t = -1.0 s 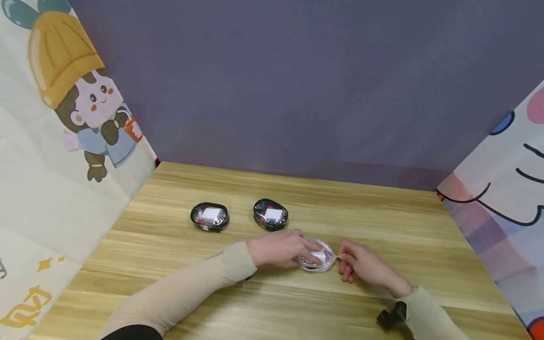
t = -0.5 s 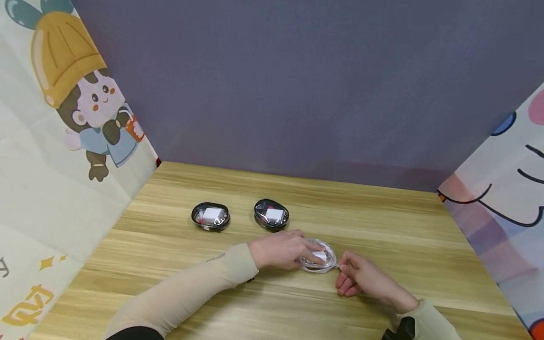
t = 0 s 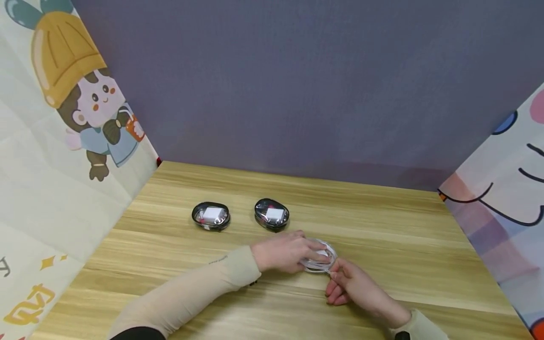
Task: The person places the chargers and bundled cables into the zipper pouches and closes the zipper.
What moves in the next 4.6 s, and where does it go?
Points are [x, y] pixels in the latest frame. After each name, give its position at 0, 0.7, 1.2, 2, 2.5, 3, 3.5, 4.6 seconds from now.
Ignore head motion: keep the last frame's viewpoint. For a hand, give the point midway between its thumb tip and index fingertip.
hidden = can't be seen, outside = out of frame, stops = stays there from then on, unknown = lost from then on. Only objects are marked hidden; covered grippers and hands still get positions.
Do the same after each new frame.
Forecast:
white-edged clear zipper pouch: [318, 257] [317, 254] [317, 247] [320, 246] [322, 242] [323, 239] [324, 243] [327, 243]
left hand: [320, 268] [318, 262] [320, 258] [323, 256] [327, 252] [329, 248] [323, 248] [329, 248]
right hand: [332, 278] [338, 256] [338, 244] [341, 255] [339, 261] [341, 258] [346, 248] [348, 254]

